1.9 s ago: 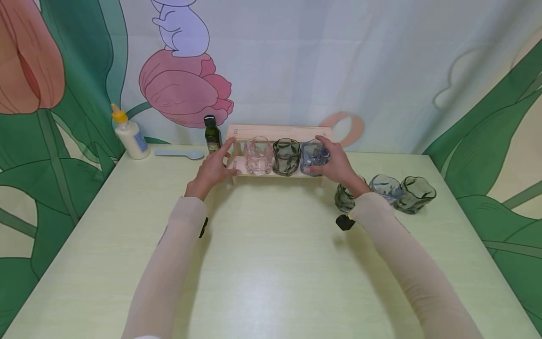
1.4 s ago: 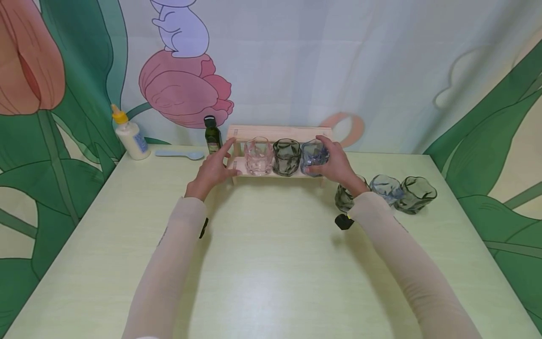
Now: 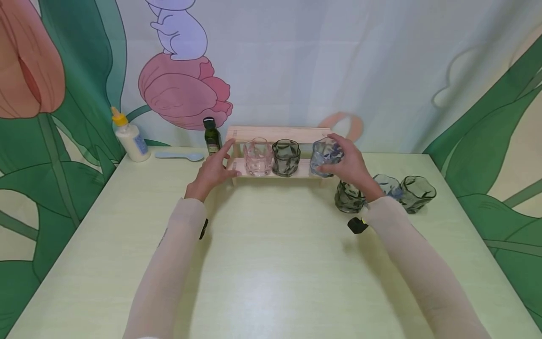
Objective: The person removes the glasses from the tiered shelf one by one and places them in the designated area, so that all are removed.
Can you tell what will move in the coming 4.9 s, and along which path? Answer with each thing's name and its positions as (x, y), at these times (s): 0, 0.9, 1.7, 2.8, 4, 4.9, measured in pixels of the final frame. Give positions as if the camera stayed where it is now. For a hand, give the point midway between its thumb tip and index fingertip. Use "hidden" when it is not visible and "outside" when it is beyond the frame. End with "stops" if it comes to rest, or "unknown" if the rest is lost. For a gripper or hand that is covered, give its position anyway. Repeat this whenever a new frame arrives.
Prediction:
blue faceted glass: (326, 157) (349, 167) (364, 190) (366, 213) (359, 218) (359, 217)
right hand: (319, 153) (341, 161) (353, 182) (355, 204) (348, 211) (357, 202)

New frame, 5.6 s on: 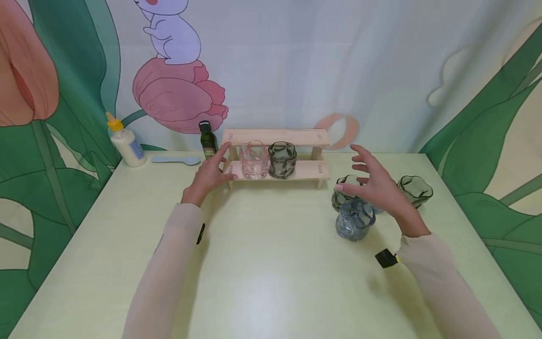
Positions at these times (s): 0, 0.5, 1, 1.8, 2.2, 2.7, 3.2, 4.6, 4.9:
dark green faceted glass: (282, 160) (282, 160) (282, 160) (282, 160) (281, 160) (281, 160) (281, 161) (305, 164) (318, 167)
right hand: (338, 165) (318, 157) (299, 156) (279, 156) (276, 156) (276, 157) (276, 158) (297, 161) (309, 164)

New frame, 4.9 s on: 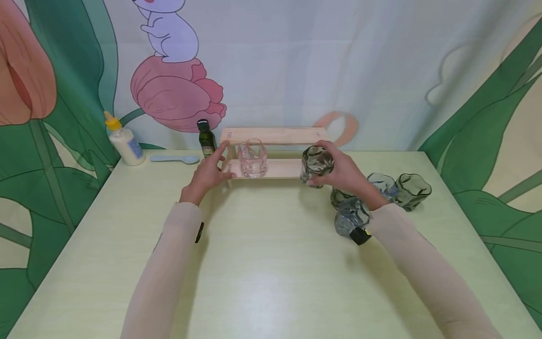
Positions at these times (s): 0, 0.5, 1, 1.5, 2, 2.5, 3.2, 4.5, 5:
dark green faceted glass: (317, 166) (336, 172) (361, 181) (385, 193) (398, 203) (394, 211) (387, 215) stops
right hand: (308, 162) (326, 168) (348, 177) (370, 187) (382, 196) (379, 204) (373, 208) (387, 191) (358, 165)

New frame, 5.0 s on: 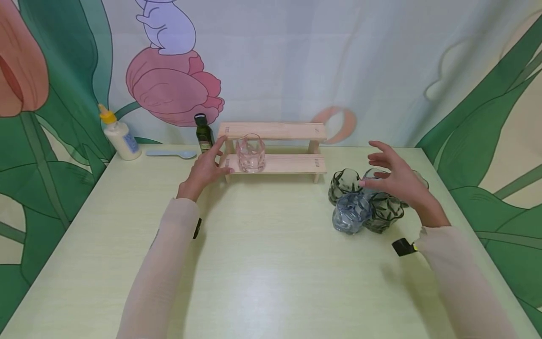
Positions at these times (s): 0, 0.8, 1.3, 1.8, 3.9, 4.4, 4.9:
right hand: (357, 162) (305, 152) (286, 152) (269, 152) (248, 150) (249, 151) (258, 152)

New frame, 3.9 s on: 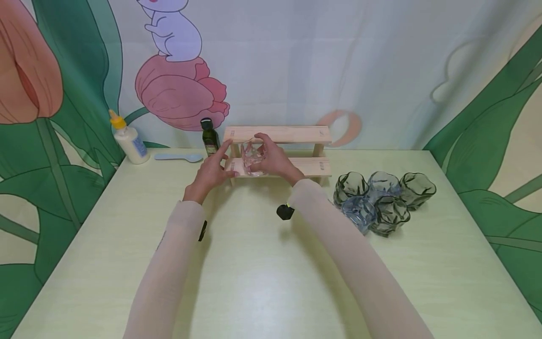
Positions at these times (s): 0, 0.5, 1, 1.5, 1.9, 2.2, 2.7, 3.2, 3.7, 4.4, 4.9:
clear pink faceted glass: (255, 157) (255, 158) (265, 158) (279, 156) (303, 155) (320, 157) (343, 160) (364, 165) (387, 171) (415, 185) (430, 195)
right hand: (253, 154) (254, 155) (262, 156) (275, 153) (298, 151) (313, 153) (334, 156) (354, 160) (374, 163) (400, 175) (415, 185)

